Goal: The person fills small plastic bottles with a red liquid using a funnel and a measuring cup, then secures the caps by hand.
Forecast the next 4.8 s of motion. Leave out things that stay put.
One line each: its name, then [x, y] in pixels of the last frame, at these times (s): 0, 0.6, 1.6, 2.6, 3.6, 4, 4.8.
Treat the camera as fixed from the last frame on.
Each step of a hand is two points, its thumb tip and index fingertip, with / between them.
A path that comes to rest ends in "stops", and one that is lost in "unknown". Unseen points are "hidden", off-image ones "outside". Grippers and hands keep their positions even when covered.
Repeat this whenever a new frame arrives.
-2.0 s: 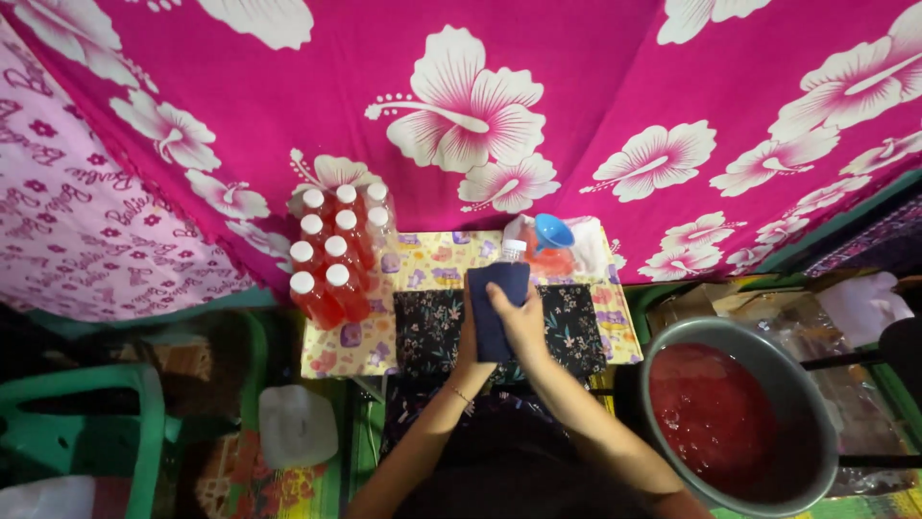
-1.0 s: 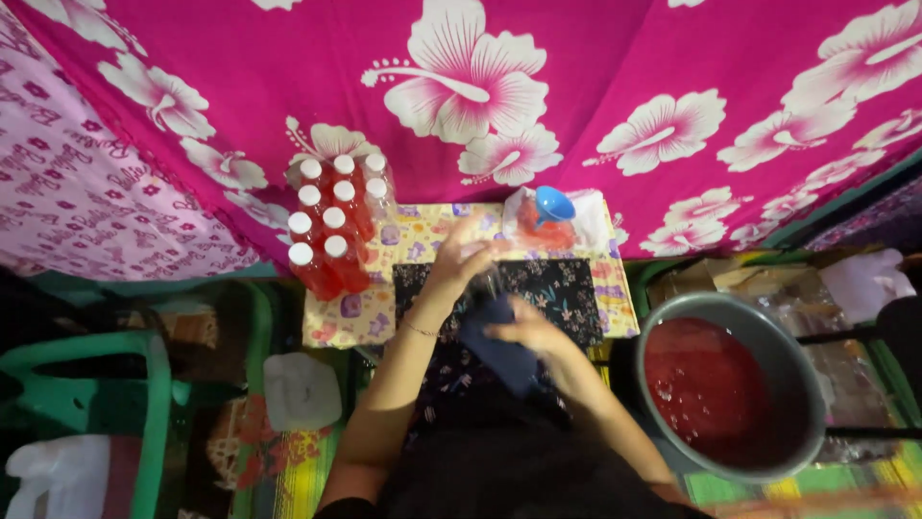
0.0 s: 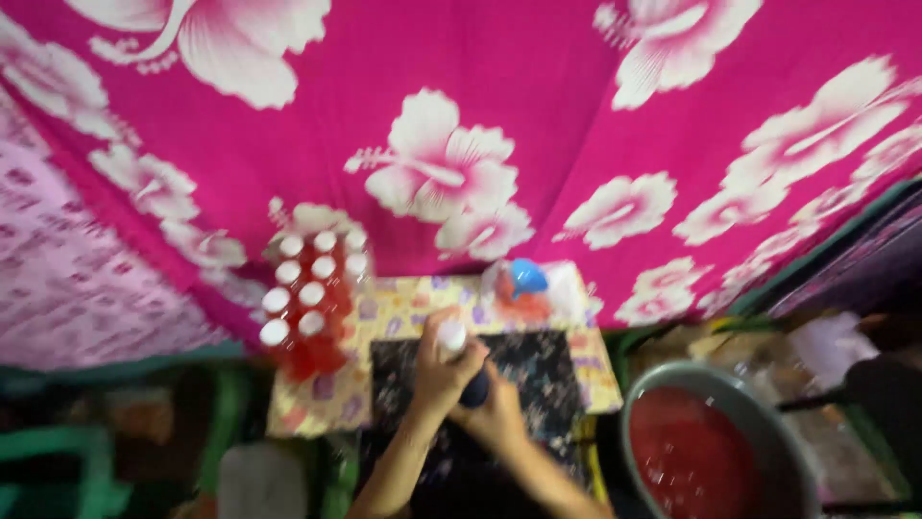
clear empty plastic bottle: [461, 360] [449, 352] [441, 358] [446, 329] [427, 330] [425, 311] [455, 326]
white bottle cap: [452, 334] [436, 322] [427, 330] [438, 294] [410, 275] [414, 269] [461, 307]
navy blue cloth: [474, 386] [464, 423] [459, 379] [460, 361] [493, 348] [434, 320] [461, 340]
left hand: [481, 348]/[462, 314] [461, 337]/[448, 298] [460, 335]/[434, 304] [474, 327]/[457, 310] [434, 291]/[422, 299] [430, 293]/[425, 279] [444, 334]/[441, 325]
right hand: [445, 405]/[467, 361] [449, 415]/[447, 378] [444, 399]/[467, 355] [436, 387]/[452, 353] [502, 316]/[500, 321] [461, 331]/[462, 292] [453, 356]/[457, 349]

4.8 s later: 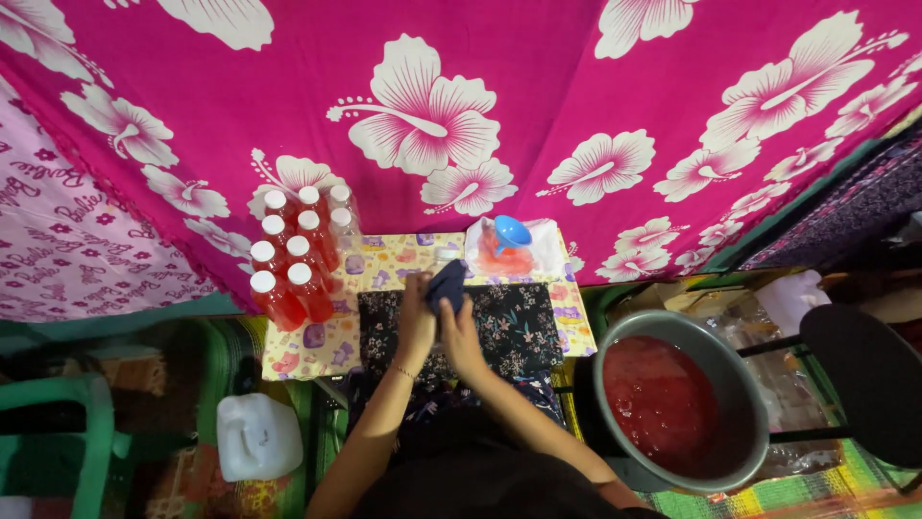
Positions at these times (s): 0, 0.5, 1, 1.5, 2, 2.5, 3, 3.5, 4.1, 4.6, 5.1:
clear empty plastic bottle: [441, 271] [457, 293] [443, 272] [439, 255] [449, 267] [457, 294] [423, 259] [425, 276] [454, 326] [450, 338] [426, 349]
white bottle cap: [447, 252] [467, 272] [451, 249] [444, 230] [454, 237] [455, 242] [418, 224] [422, 240] hidden hidden [425, 296]
navy blue cloth: [447, 285] [475, 306] [470, 304] [454, 294] [483, 300] [470, 265] [424, 312] [429, 331] [461, 273] [466, 283] [460, 302]
left hand: [430, 278]/[427, 271] [457, 312]/[442, 287] [446, 306]/[424, 273] [433, 289]/[432, 270] [444, 290]/[440, 274] [457, 297]/[452, 281] [413, 267]/[420, 258] [426, 286]/[421, 280] [434, 303]/[469, 319] [459, 313]/[452, 295] [420, 296]/[425, 284]
right hand: [439, 300]/[443, 294] [465, 293]/[467, 294] [441, 294]/[455, 281] [447, 299]/[460, 267] [449, 297]/[456, 280] [461, 247]/[461, 244] [428, 309]/[449, 269] [435, 321]/[452, 284] [459, 254]/[460, 252] [455, 267]/[459, 270] [477, 280]/[454, 288]

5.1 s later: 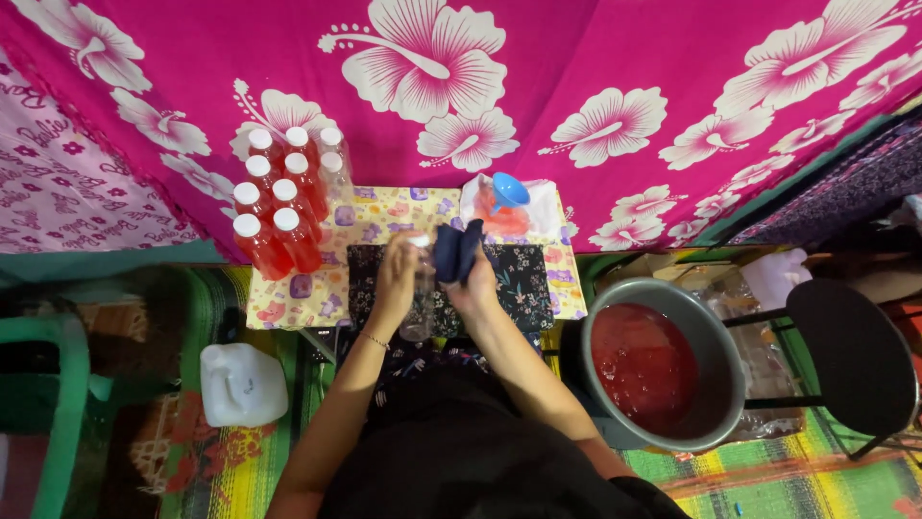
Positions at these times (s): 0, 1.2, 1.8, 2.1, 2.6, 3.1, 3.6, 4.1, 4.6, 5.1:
clear empty plastic bottle: [418, 300] [443, 283] [429, 270] [409, 259] [424, 269] [446, 306] [451, 298] [446, 310] [372, 224] [362, 227]
white bottle cap: [421, 242] [453, 256] [470, 238] [444, 267] stops
navy blue cloth: [457, 251] [515, 258] [515, 258] [515, 258] [494, 248] [452, 264] [472, 233] [474, 235] [475, 252] [472, 256]
left hand: [414, 245]/[419, 233] [456, 275]/[456, 255] [455, 291]/[437, 260] [438, 272]/[420, 243] [447, 282]/[436, 251] [469, 340]/[451, 262] [470, 283]/[433, 237] [455, 290]/[473, 289] [401, 229]/[362, 200] [405, 241]/[337, 209]
right hand: [473, 232]/[449, 240] [447, 267]/[451, 243] [472, 244]/[475, 224] [437, 276]/[447, 256] [514, 248]/[509, 246] [476, 253]/[469, 262] [488, 218]/[484, 230] [490, 211]/[481, 223] [478, 254]/[490, 243] [455, 272]/[481, 252]

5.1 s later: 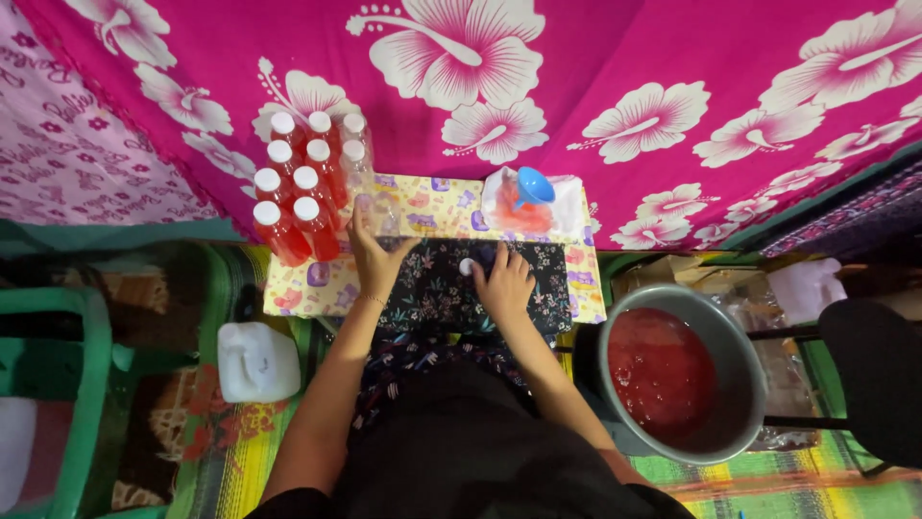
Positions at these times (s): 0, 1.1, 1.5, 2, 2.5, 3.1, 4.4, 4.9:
white bottle cap: [467, 267] [453, 266] hidden hidden hidden hidden [469, 289] [503, 259]
navy blue cloth: [493, 257] [470, 277] [476, 295] [476, 290] [470, 304] [485, 337] [554, 274] [554, 274]
left hand: [424, 235]/[357, 200] [457, 256]/[469, 259] [454, 261]/[465, 272] [460, 263]/[472, 270] [465, 260]/[468, 254] [474, 273]/[470, 233] [472, 278]/[474, 279] [404, 261]/[391, 256]
right hand: [473, 268]/[501, 249] [459, 283]/[466, 266] [475, 285]/[489, 273] [467, 277]/[477, 269] [474, 290]/[465, 278] [461, 296]/[467, 287] [462, 296]/[463, 267] [499, 253]/[515, 226]

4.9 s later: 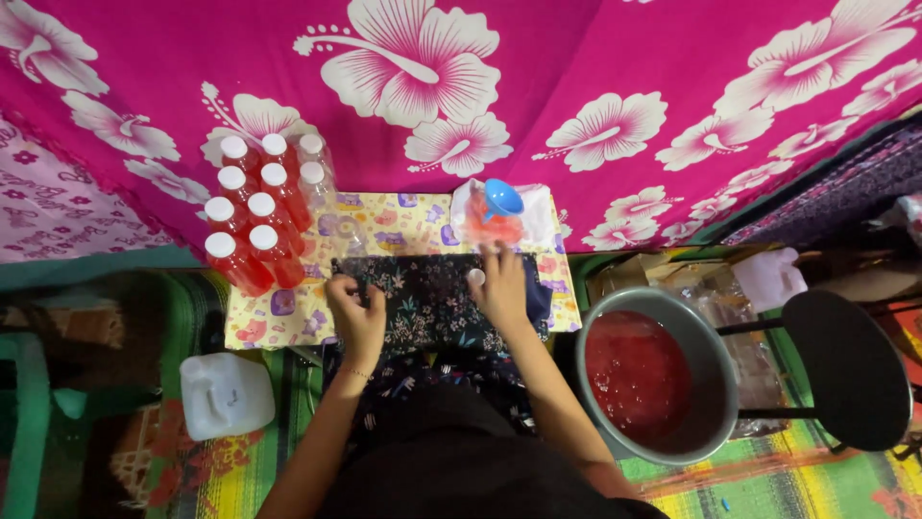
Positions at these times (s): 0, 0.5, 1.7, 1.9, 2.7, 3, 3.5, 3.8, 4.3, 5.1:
clear empty plastic bottle: [350, 238] [351, 244] [413, 267] [414, 265] [414, 268] [414, 268] [413, 268] [412, 267] [412, 267] [424, 262]
left hand: [373, 287]/[359, 284] [384, 254]/[326, 238] [433, 278]/[402, 246] [435, 278]/[405, 249] [433, 280]/[403, 248] [436, 282]/[407, 252] [436, 282]/[406, 251] [433, 282]/[405, 252] [434, 280]/[403, 251] [440, 281]/[409, 256]
right hand: [471, 270]/[485, 243] [544, 203]/[542, 191] [554, 213]/[527, 217] [551, 219]/[533, 220] [541, 253]/[549, 225] [542, 255]/[543, 234] [542, 256]/[557, 234] [536, 230]/[539, 201] [516, 222]/[522, 216] [523, 205]/[529, 204]

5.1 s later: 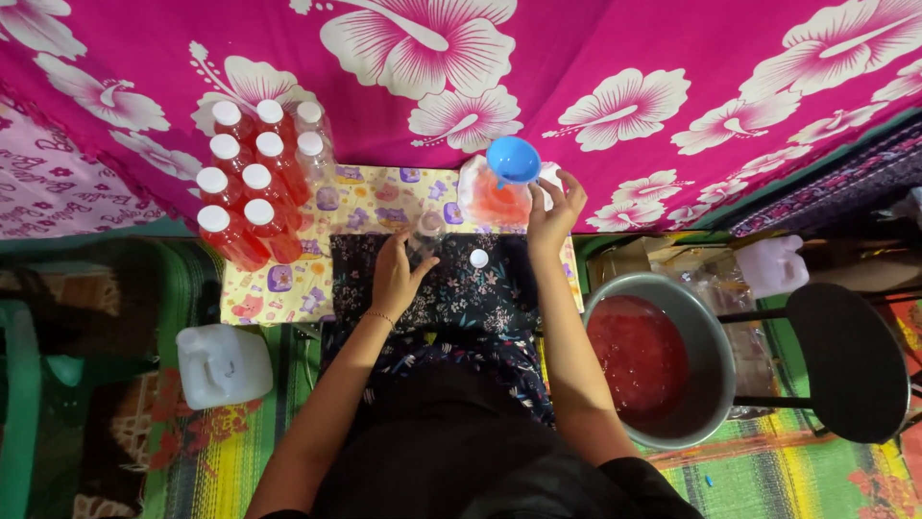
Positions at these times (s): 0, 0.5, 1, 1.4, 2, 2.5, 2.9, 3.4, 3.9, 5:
navy blue cloth: [520, 271] [520, 271] [520, 271] [520, 257] [534, 255] [420, 312] [346, 295] [318, 256] [315, 270] [315, 270]
blue plastic funnel: [513, 160] [480, 187] [436, 201] stops
left hand: [441, 259]/[410, 233] [446, 253]/[423, 225] [446, 255]/[420, 223] [440, 257]/[409, 215] [437, 254]/[398, 210] [417, 318]/[409, 307] [320, 281]/[320, 271] [340, 270]/[335, 248] [452, 252]/[395, 209] [440, 250]/[416, 227]
right hand: [530, 183]/[536, 182] [506, 214]/[510, 209] [451, 239]/[469, 223] [502, 266]/[527, 248] [525, 267]/[543, 269] [424, 303]/[432, 312] [414, 301]/[410, 292] [539, 201]/[540, 201] [520, 179]/[520, 177] [508, 175]/[516, 174]

